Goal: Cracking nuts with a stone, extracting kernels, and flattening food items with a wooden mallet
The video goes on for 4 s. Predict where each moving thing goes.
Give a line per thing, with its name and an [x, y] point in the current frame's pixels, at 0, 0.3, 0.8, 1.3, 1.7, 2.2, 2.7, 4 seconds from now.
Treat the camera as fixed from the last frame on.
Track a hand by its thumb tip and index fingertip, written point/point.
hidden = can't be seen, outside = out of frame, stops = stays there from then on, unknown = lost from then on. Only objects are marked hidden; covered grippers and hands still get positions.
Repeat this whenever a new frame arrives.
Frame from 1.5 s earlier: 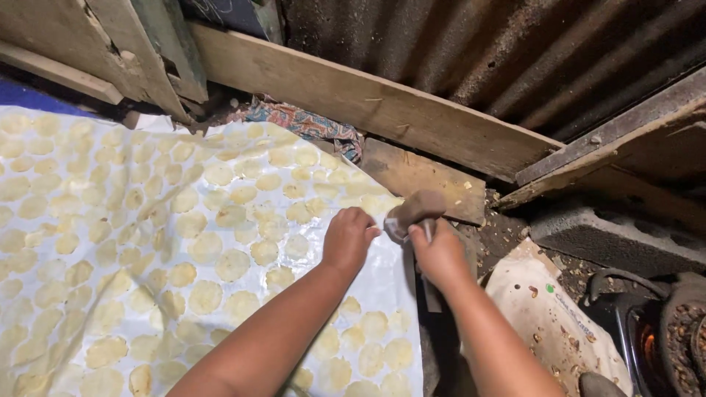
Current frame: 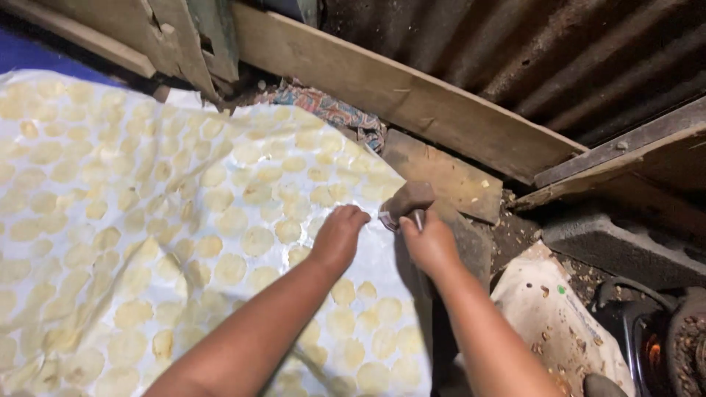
wooden mallet: [407, 204] [476, 161] [417, 191] [461, 140] [389, 204] [377, 210] [380, 203] [358, 201]
left hand: [366, 229]/[369, 225] [381, 219]/[384, 204] [360, 236]/[361, 227] [367, 221]/[361, 215] [351, 230]/[353, 226] [342, 232]/[340, 210] [331, 232]/[340, 225] [296, 224]/[272, 200]
right hand: [404, 225]/[422, 228] [441, 196]/[458, 200] [400, 218]/[421, 222] [428, 180]/[440, 184] [380, 221]/[405, 221] [374, 232]/[392, 232] [373, 227]/[393, 228] [350, 225]/[373, 223]

